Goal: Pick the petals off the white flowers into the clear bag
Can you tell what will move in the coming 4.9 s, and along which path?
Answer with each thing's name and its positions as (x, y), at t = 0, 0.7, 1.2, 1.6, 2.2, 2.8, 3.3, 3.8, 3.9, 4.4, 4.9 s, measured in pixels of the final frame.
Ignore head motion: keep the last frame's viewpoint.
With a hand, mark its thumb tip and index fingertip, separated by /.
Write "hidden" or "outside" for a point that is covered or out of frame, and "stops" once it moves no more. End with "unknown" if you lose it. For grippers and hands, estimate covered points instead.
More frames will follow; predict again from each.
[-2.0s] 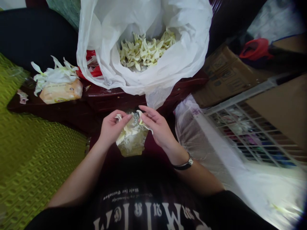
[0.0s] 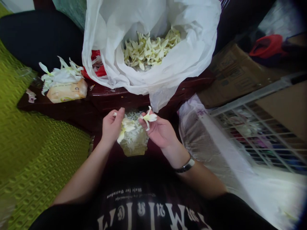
white flower: (149, 118) (158, 111) (140, 115) (138, 118) (152, 115) hidden hidden hidden hidden hidden hidden
small bunch of white flowers: (123, 130) (117, 128) (129, 133) (127, 135) (123, 131) (119, 124) (127, 130) (121, 136) (121, 136) (122, 138) (124, 139)
left hand: (123, 109)/(120, 122) (122, 109)/(116, 122) (144, 118)/(142, 116) (142, 119)/(138, 121) (133, 112)/(128, 117) (127, 105)/(126, 103) (137, 107)/(134, 115) (139, 115)/(137, 113) (139, 116)/(135, 118) (141, 121)/(131, 123) (141, 119)/(133, 123)
right hand: (147, 114)/(150, 113) (161, 104)/(163, 105) (141, 113)/(140, 112) (140, 118)/(139, 115) (156, 107)/(153, 111) (151, 111)/(154, 102) (132, 124)/(133, 123) (143, 117)/(143, 118) (143, 117)/(143, 118) (143, 118)/(144, 110) (146, 112)/(143, 115)

